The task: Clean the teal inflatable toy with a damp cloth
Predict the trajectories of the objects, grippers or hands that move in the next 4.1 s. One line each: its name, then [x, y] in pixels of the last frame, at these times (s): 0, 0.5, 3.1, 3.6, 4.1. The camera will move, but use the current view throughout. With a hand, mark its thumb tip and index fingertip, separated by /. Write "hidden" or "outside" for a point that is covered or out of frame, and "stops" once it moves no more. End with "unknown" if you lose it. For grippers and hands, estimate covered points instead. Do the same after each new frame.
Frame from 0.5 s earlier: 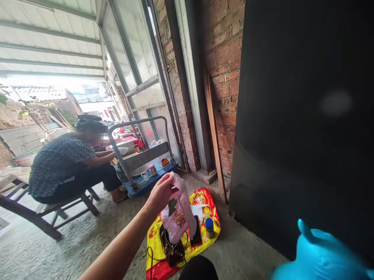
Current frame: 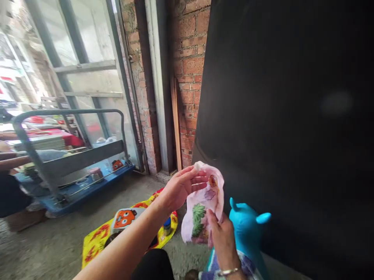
pink cartoon-print cloth: [203, 204] [265, 266] hidden outside outside
left hand: [196, 173]/[199, 171] [248, 242]/[241, 223] [233, 224]/[235, 217] [234, 251]/[235, 253] outside
right hand: [209, 208]/[205, 204] [296, 261]/[282, 249] unknown

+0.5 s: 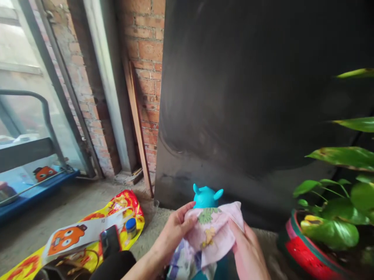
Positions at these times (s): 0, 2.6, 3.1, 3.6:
pink cartoon-print cloth: [213, 231] hidden [206, 275] outside
left hand: [200, 217]/[198, 204] [191, 207]/[194, 201] [188, 228]/[188, 229] [191, 258]/[192, 255]

